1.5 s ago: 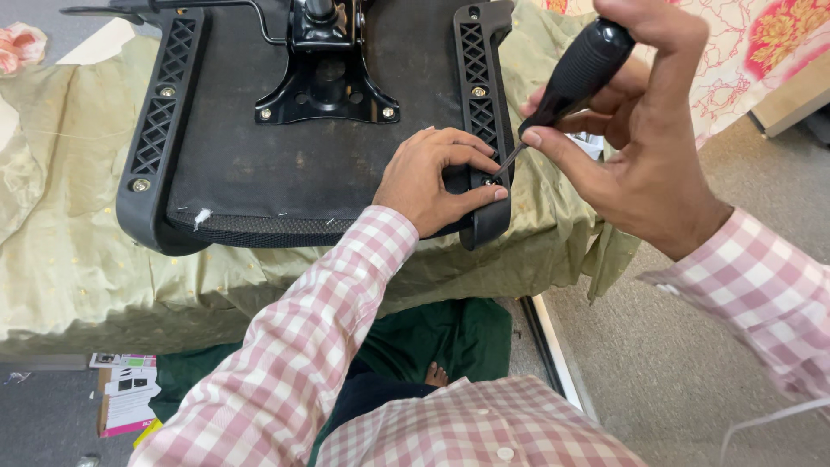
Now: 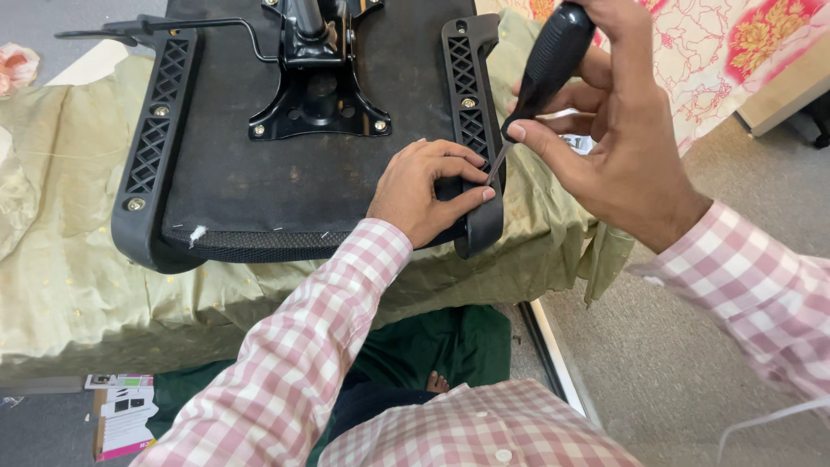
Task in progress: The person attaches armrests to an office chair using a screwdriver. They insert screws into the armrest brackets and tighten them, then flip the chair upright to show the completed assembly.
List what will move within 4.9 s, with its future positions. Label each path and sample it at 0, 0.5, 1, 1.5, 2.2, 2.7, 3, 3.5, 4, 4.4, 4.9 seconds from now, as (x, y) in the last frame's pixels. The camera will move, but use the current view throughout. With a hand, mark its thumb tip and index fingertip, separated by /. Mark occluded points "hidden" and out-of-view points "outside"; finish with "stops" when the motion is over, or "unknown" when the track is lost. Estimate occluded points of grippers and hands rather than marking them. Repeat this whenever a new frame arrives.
black-handled screwdriver: (536, 91) (603, 171) (534, 176) hidden hidden (476, 107) stops
black office chair: (318, 97) (318, 97) (318, 97) (328, 82) outside outside outside outside outside outside outside
left hand: (488, 194)/(481, 184) (489, 250)/(487, 185) (478, 246)/(476, 191) outside outside outside outside (268, 24)/(276, 17) (253, 19)/(289, 10) outside unknown
right hand: (512, 120)/(582, 18) (627, 171)/(612, 179) (539, 195)/(555, 174) (512, 129)/(474, 144) outside outside outside outside outside outside outside

